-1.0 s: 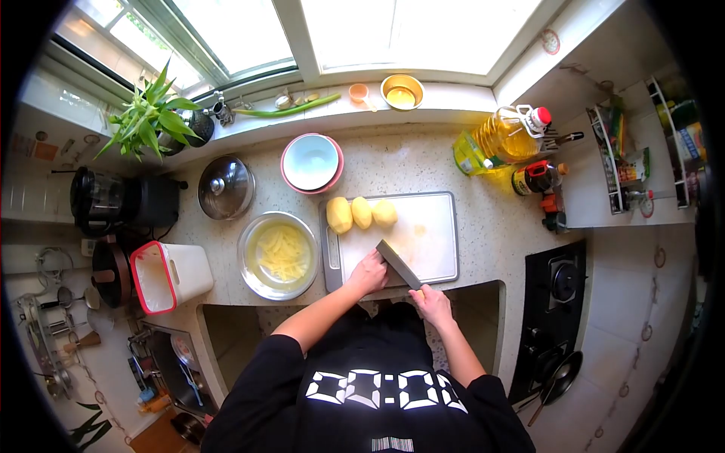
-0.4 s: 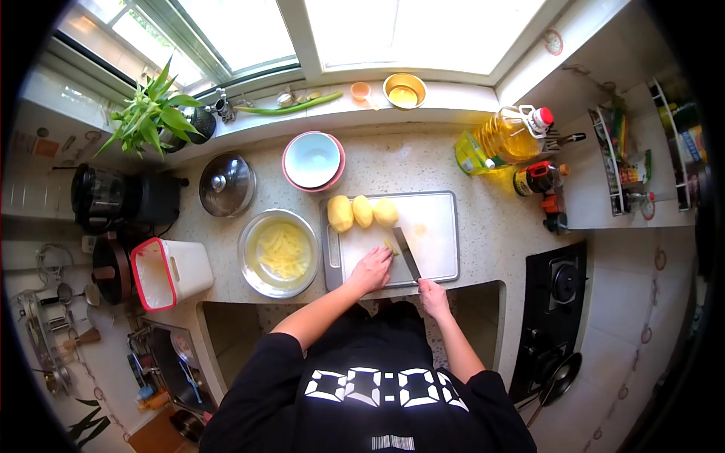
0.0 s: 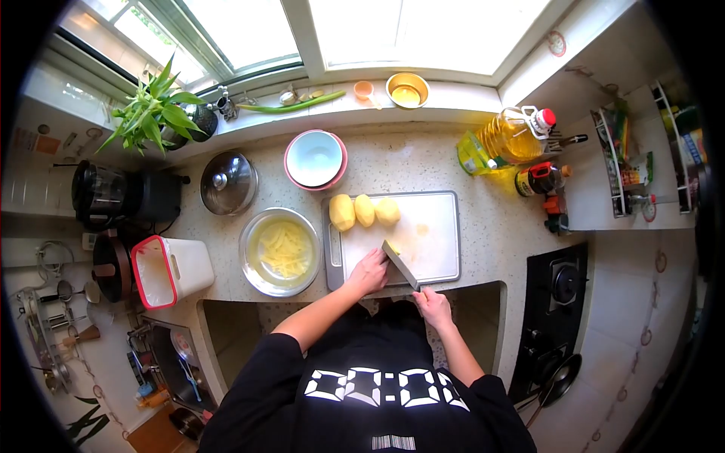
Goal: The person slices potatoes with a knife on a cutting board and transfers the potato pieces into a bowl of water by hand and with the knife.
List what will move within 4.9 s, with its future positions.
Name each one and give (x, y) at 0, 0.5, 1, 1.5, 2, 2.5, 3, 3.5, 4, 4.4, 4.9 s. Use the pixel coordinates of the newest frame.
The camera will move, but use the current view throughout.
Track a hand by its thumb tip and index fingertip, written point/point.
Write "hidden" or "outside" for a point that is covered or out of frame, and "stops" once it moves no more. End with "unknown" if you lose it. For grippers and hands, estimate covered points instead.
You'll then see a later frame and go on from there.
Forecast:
cleaver with wooden handle: (403, 268) (404, 267) (408, 260) (403, 267) (404, 268) (408, 263) (402, 269) (377, 264) (309, 275) (309, 285) (432, 258)
sliced potato piece: (384, 250) (384, 249) (386, 246) (386, 250) (387, 251) (380, 250) (372, 248) (363, 247) hidden hidden hidden
left hand: (386, 277)/(391, 256) (386, 274)/(390, 257) (387, 272)/(393, 252) (385, 276)/(391, 254) (385, 278)/(390, 256) (386, 274)/(392, 254) (381, 277)/(386, 257) (351, 286)/(349, 283) (298, 286)/(286, 268) (266, 263)/(251, 250) (367, 256)/(364, 247)
right hand: (415, 292)/(425, 300) (414, 291)/(426, 297) (419, 282)/(421, 294) (416, 293)/(423, 300) (417, 292)/(425, 299) (422, 283)/(425, 296) (418, 294)/(426, 301) (391, 295)/(412, 292) (328, 297)/(345, 283) (332, 306)/(350, 293) (442, 281)/(427, 296)

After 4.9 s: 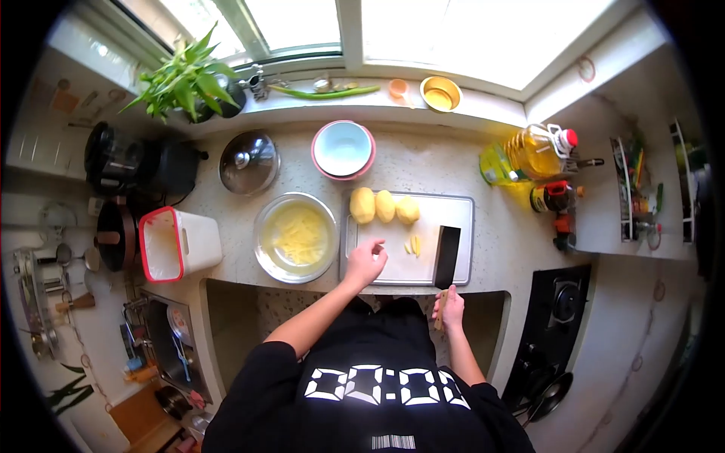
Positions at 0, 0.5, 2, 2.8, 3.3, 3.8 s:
cleaver with wooden handle: (446, 260) (464, 269) (437, 234) (448, 247) (466, 253) (477, 240)
small bunch of potato strips: (413, 246) (419, 244) (299, 245) hidden hidden hidden
left hand: (385, 251)/(382, 241) (426, 250)/(418, 235) (302, 247)/(297, 242) (372, 214)/(363, 191) (422, 217)/(419, 193) (413, 208)/(406, 191)
right hand: (454, 284)/(437, 297) (466, 293)/(454, 304) (448, 259)/(441, 274) (451, 274)/(442, 288) (472, 279)/(464, 292) (486, 265)/(480, 278)

